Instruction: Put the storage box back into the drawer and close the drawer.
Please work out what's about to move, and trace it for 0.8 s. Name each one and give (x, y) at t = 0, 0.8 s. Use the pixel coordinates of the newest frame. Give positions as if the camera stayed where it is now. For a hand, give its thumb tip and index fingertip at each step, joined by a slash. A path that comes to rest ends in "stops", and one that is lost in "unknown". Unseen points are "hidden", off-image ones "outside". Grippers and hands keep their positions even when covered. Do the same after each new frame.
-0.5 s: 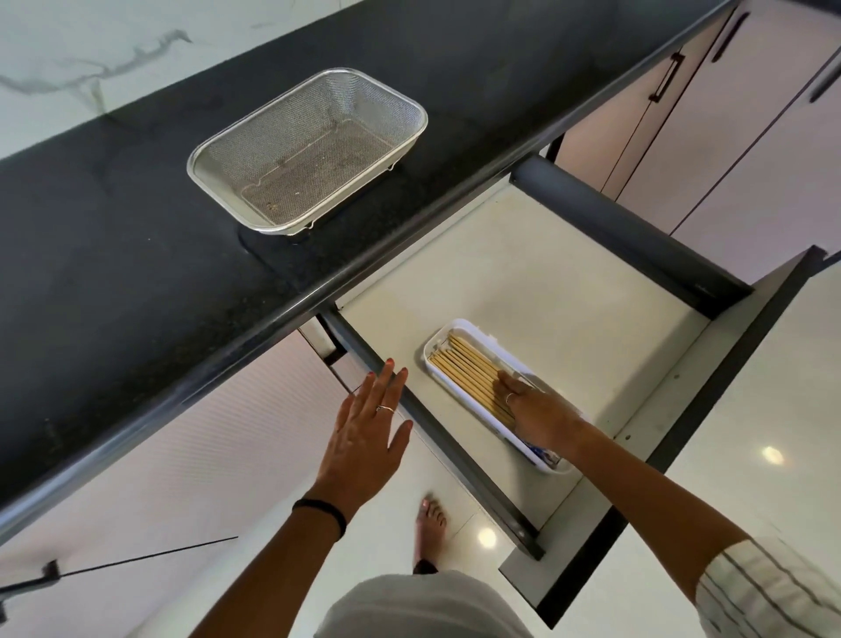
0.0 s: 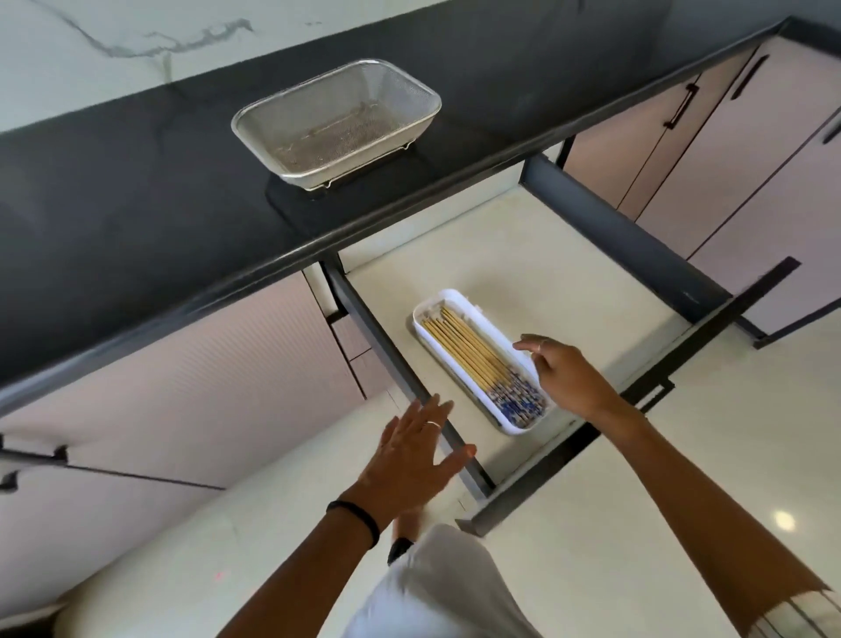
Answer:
kitchen drawer with dark sides: (539, 329) (557, 306)
left hand: (468, 444)/(450, 392) (555, 476)/(547, 420)
right hand: (540, 354)/(517, 344) (646, 382)/(620, 345)

